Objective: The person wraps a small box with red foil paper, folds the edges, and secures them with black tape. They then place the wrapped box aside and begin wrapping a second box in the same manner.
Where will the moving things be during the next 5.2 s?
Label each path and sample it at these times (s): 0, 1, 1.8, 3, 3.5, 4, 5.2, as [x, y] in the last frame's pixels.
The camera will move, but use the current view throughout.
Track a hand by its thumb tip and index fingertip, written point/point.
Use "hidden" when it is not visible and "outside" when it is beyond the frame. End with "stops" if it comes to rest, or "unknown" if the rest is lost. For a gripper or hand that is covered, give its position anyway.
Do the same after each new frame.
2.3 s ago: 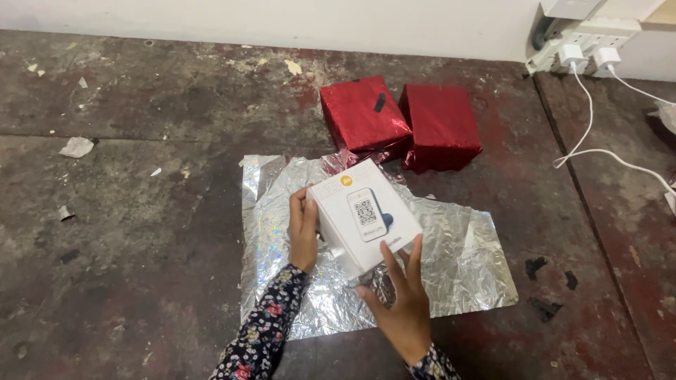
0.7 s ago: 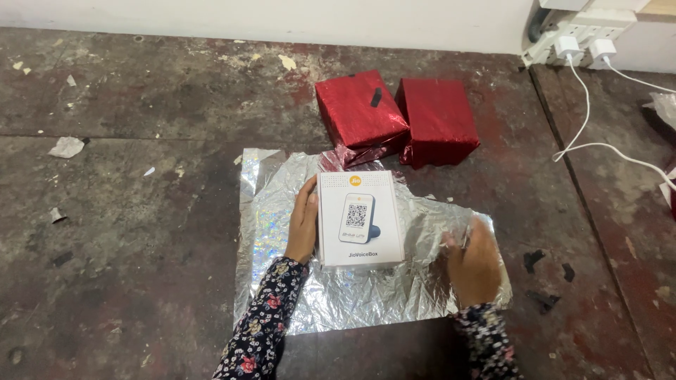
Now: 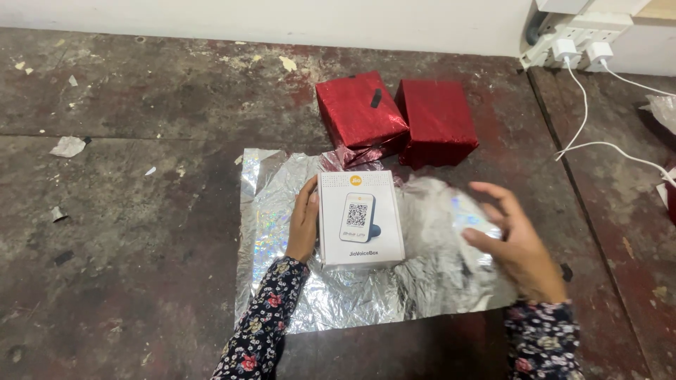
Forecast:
white JioVoiceBox carton: [360, 218] [358, 219] [349, 218] [347, 217] [347, 217] [346, 218] [339, 216]
red and silver foil sheet: [364, 264] [337, 246] [332, 243] [328, 243] [329, 243] [328, 244] [321, 240]
left hand: [313, 194]/[317, 177] [344, 223]/[329, 181] [320, 223]/[309, 186] [317, 221]/[303, 218] [308, 220]/[300, 218] [311, 209]/[305, 210] [305, 202]/[295, 179]
right hand: [463, 236]/[473, 188] [350, 244]/[349, 214] [368, 228]/[380, 191] [360, 230]/[372, 193] [357, 232]/[373, 188] [356, 232]/[368, 191] [383, 155]/[393, 113]

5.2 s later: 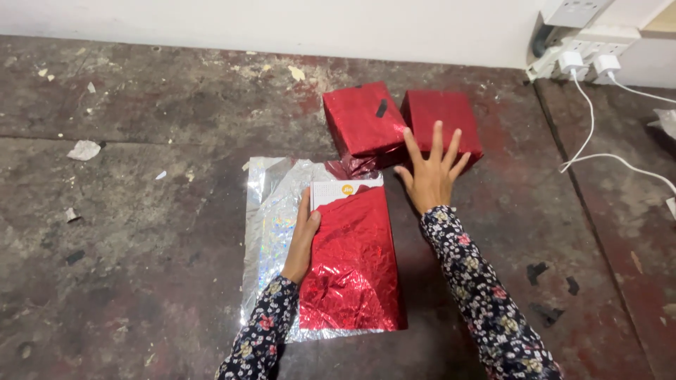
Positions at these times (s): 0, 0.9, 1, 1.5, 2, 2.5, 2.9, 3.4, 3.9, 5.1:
white JioVoiceBox carton: [350, 228] [356, 228] [360, 227] [388, 223] [395, 213] [401, 203] [403, 210] [398, 213] [391, 212] [393, 209]
red and silver foil sheet: [330, 251] [335, 249] [339, 249] [366, 242] [374, 230] [383, 219] [382, 228] [375, 238] [367, 236] [373, 231]
red wrapped box with black tape: [365, 125] [364, 109] [366, 109] [369, 104] stops
plain red wrapped box: [440, 128] [443, 120] [448, 115] stops
left hand: [317, 213]/[307, 189] [323, 210]/[317, 185] [329, 209]/[322, 185] [358, 204]/[353, 180] [360, 194]/[358, 173] [364, 191]/[359, 168] [363, 198]/[359, 174] [317, 188]/[292, 170] [302, 188]/[293, 189] [317, 182]/[317, 170]
right hand: [394, 169]/[407, 128] [376, 144]/[389, 106] [389, 136]/[407, 101] [454, 218]/[460, 192] [449, 211]/[444, 181] [449, 202]/[439, 176] [448, 204]/[443, 179] [401, 232]/[405, 196] [388, 223]/[397, 187] [337, 261]/[345, 218]

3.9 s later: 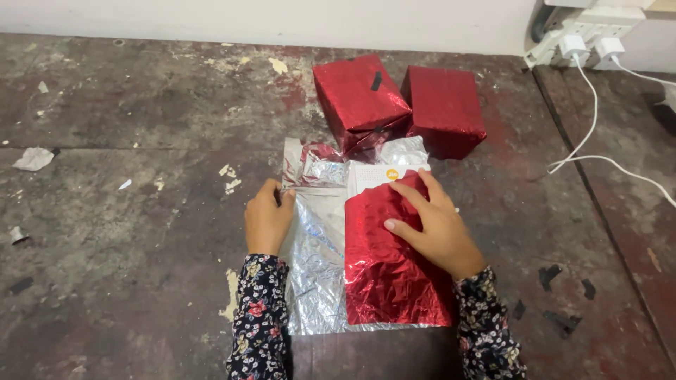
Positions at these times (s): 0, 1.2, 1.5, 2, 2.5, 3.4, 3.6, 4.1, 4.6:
left hand: [291, 192]/[280, 193] [307, 183]/[306, 171] [316, 188]/[316, 165] [333, 184]/[328, 156] [299, 190]/[271, 165] [345, 215]/[340, 212] [344, 219]/[340, 217] [312, 198]/[296, 182] [293, 205]/[273, 197]
right hand: [389, 224]/[395, 184] [334, 270]/[341, 222] [342, 263]/[349, 235] [343, 274]/[341, 214] [364, 242]/[390, 188] [378, 232]/[400, 191] [362, 248]/[401, 190] [351, 252]/[400, 192] [354, 250]/[400, 190]

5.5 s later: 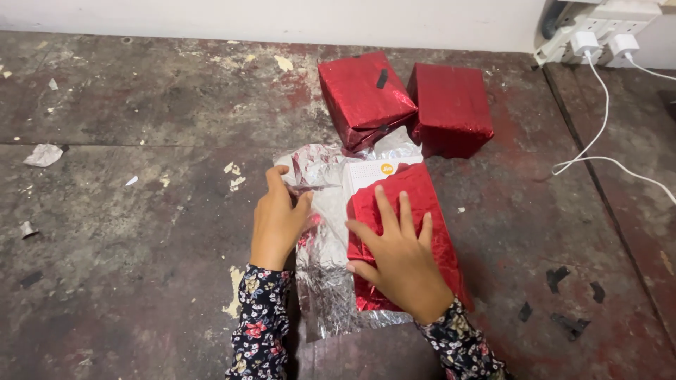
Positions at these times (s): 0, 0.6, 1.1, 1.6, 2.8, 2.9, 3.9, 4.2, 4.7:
white JioVoiceBox carton: [390, 207] [388, 207] [391, 217] [394, 218] [406, 230] [405, 230] [407, 219] [404, 219] [399, 216]
red and silver foil sheet: [367, 234] [363, 234] [365, 237] [368, 239] [373, 245] [372, 246] [378, 242] [376, 242] [372, 240]
left hand: [309, 192]/[285, 167] [334, 186]/[327, 182] [357, 208]/[350, 191] [348, 218]/[349, 206] [362, 219]/[358, 218] [353, 212]/[353, 221] [315, 215]/[292, 202] [326, 200]/[313, 200] [307, 208]/[292, 191]
right hand: [348, 269]/[348, 219] [410, 210]/[443, 167] [430, 213]/[452, 203] [426, 206]/[426, 168] [453, 242]/[442, 194] [454, 241]/[447, 192] [432, 219]/[439, 186] [430, 218]/[435, 185] [367, 255]/[376, 206]

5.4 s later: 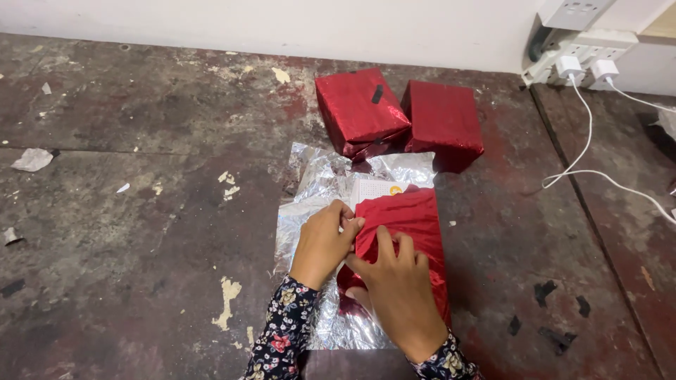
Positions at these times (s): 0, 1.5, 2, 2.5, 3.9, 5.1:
red and silver foil sheet: [368, 250] [367, 249] [374, 249] [386, 250] [385, 251] [393, 252]
left hand: [361, 218]/[348, 220] [291, 223]/[277, 214] [331, 211]/[325, 197] [358, 213]/[366, 202] [370, 229]/[374, 201] [375, 228]/[372, 204]
right hand: [353, 294]/[348, 253] [370, 292]/[349, 242] [370, 295]/[349, 243] [373, 298]/[365, 261] [395, 245]/[371, 229] [426, 322]/[414, 317]

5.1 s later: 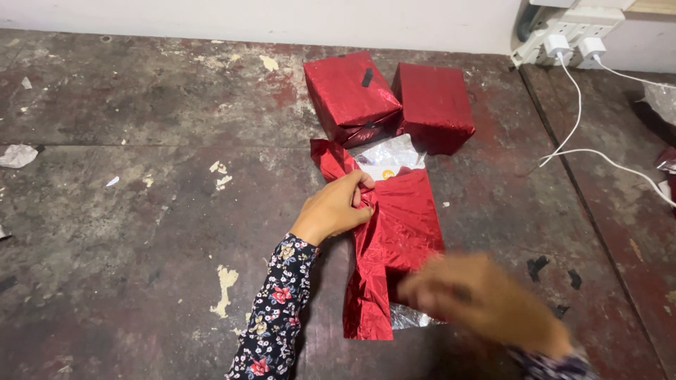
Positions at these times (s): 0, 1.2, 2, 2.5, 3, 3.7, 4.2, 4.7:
black tape strip: [539, 264] [539, 264] [539, 264] [539, 264] [539, 264] [540, 263] [541, 263] [511, 220]
left hand: [369, 212]/[365, 188] [332, 120]/[329, 140] [346, 136]/[334, 136] [368, 214]/[368, 196] [372, 216]/[378, 198] [368, 211]/[387, 203] stops
right hand: [420, 297]/[409, 294] [376, 240]/[382, 217] [373, 240]/[379, 218] [383, 238]/[384, 219] [398, 256]/[388, 232] [517, 224]/[518, 209] [547, 265]/[549, 257] [531, 228]/[532, 211]

